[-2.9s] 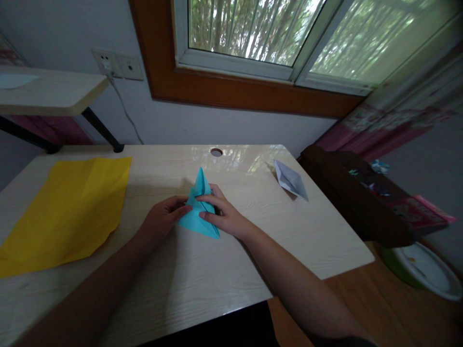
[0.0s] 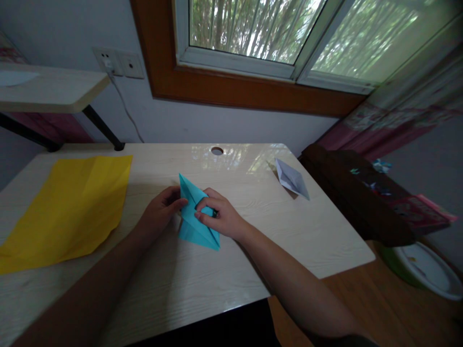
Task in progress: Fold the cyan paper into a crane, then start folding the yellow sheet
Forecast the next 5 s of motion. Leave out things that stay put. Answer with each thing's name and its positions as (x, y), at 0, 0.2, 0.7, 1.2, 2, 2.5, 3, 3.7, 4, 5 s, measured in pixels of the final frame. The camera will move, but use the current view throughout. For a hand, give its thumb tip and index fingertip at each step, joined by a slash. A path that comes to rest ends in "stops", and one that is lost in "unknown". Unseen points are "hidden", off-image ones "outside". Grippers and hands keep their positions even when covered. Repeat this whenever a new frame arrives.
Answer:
cyan folded origami paper: (195, 214) (195, 214) (194, 209) (196, 206) (195, 205) (197, 219) (198, 227) (197, 234) stops
left hand: (188, 199)/(188, 192) (190, 201)/(188, 194) (188, 200)/(184, 192) (188, 198)/(188, 199) (185, 196)/(181, 194) (190, 203)/(188, 204) (191, 206)/(186, 210) (191, 204)/(185, 215) (193, 205)/(195, 207) (182, 194)/(188, 198)
right hand: (197, 216)/(198, 217) (197, 217)/(198, 216) (199, 207)/(205, 190) (205, 196)/(210, 189) (207, 193)/(209, 193) (202, 198)/(205, 200) (198, 205)/(202, 207) (190, 224)/(199, 220) (188, 226)/(191, 223) (188, 231)/(197, 229)

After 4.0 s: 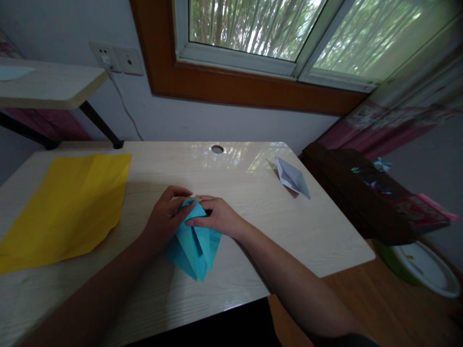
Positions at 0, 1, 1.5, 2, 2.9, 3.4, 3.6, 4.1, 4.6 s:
cyan folded origami paper: (194, 239) (195, 237) (195, 234) (195, 234) (201, 207) (199, 212) (199, 210) (197, 204) (196, 210)
left hand: (192, 204)/(195, 206) (181, 193)/(187, 197) (185, 195)/(186, 196) (182, 194)/(181, 198) (188, 197)/(184, 187) (193, 201)/(191, 189) (193, 203)/(191, 194) (189, 200)/(187, 196) (192, 203)/(182, 201)
right hand: (187, 225)/(191, 221) (187, 230)/(196, 228) (189, 226)/(197, 225) (189, 227)/(196, 225) (202, 198)/(205, 199) (200, 202)/(203, 201) (201, 200)/(203, 201) (204, 194)/(205, 195) (201, 200)/(203, 201)

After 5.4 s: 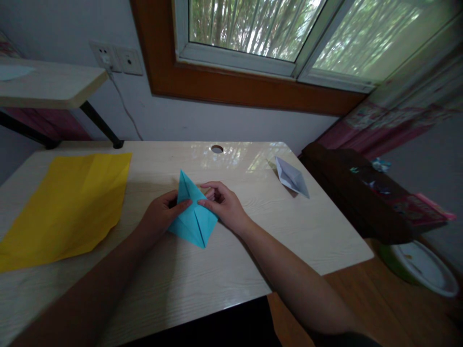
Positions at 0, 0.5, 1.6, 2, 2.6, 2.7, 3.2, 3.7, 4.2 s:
cyan folded origami paper: (194, 211) (192, 212) (188, 206) (184, 196) (184, 202) (184, 202) (186, 199) (197, 183) (189, 193)
right hand: (199, 203)/(201, 188) (202, 198)/(203, 186) (201, 201)/(202, 190) (198, 206)/(204, 209) (197, 210)/(203, 213) (198, 210)/(205, 214) (200, 206)/(207, 211) (212, 190)/(214, 195) (200, 205)/(197, 202)

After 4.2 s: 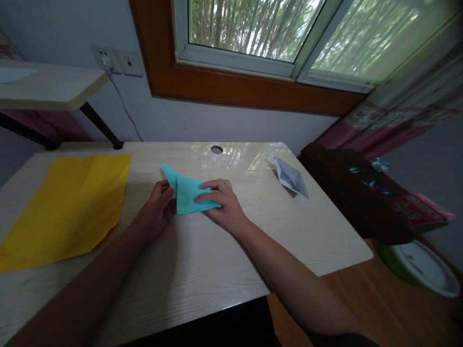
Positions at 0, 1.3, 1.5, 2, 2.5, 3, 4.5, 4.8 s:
cyan folded origami paper: (188, 194) (190, 198) (190, 199) (188, 193) (184, 193) (185, 194) (196, 189) (196, 189)
left hand: (175, 187)/(177, 183) (184, 196)/(183, 184) (185, 196)/(183, 183) (187, 196)/(185, 188) (179, 191)/(176, 188) (180, 192)/(176, 187) (195, 207)/(191, 201) (196, 209)/(192, 202)
right hand: (200, 206)/(196, 202) (202, 201)/(203, 184) (202, 201)/(197, 195) (206, 198)/(195, 192) (204, 206)/(188, 202) (200, 206)/(190, 203) (210, 190)/(213, 185) (211, 189)/(213, 184)

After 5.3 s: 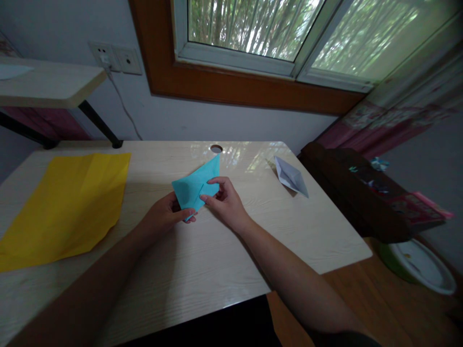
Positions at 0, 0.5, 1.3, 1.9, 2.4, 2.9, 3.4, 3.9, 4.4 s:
cyan folded origami paper: (197, 188) (199, 187) (203, 184) (197, 188) (200, 193) (203, 194) (198, 197) (197, 200) (194, 200)
left hand: (196, 210)/(192, 202) (196, 212)/(193, 201) (197, 213)/(193, 200) (196, 209)/(191, 192) (181, 195)/(185, 195) (190, 205)/(187, 200) (195, 210)/(185, 186) (192, 205)/(185, 203) (190, 203)/(183, 203)
right hand: (202, 198)/(209, 184) (203, 195)/(208, 185) (209, 189)/(214, 182) (203, 197)/(209, 183) (206, 197)/(209, 187) (200, 203)/(209, 189) (198, 212)/(201, 198) (198, 212)/(200, 198) (193, 218)/(197, 199)

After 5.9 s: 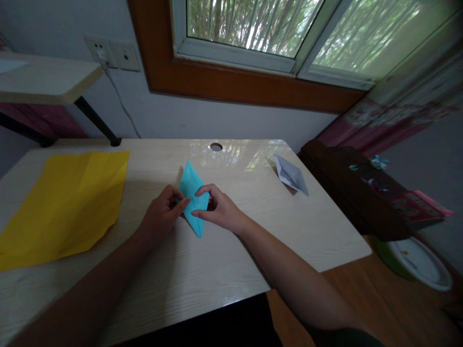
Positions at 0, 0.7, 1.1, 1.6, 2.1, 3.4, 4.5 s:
cyan folded origami paper: (193, 199) (194, 195) (194, 195) (195, 195) (196, 193) (202, 190) (207, 185)
left hand: (189, 200)/(182, 201) (186, 195)/(182, 185) (183, 193)/(182, 182) (186, 195)/(182, 180) (195, 207)/(185, 181) (197, 215)/(186, 178) (198, 218)/(192, 180)
right hand: (193, 216)/(198, 196) (195, 211)/(200, 194) (195, 211)/(200, 193) (195, 209)/(201, 193) (196, 206)/(203, 192) (200, 198)/(208, 189) (206, 192)/(214, 185)

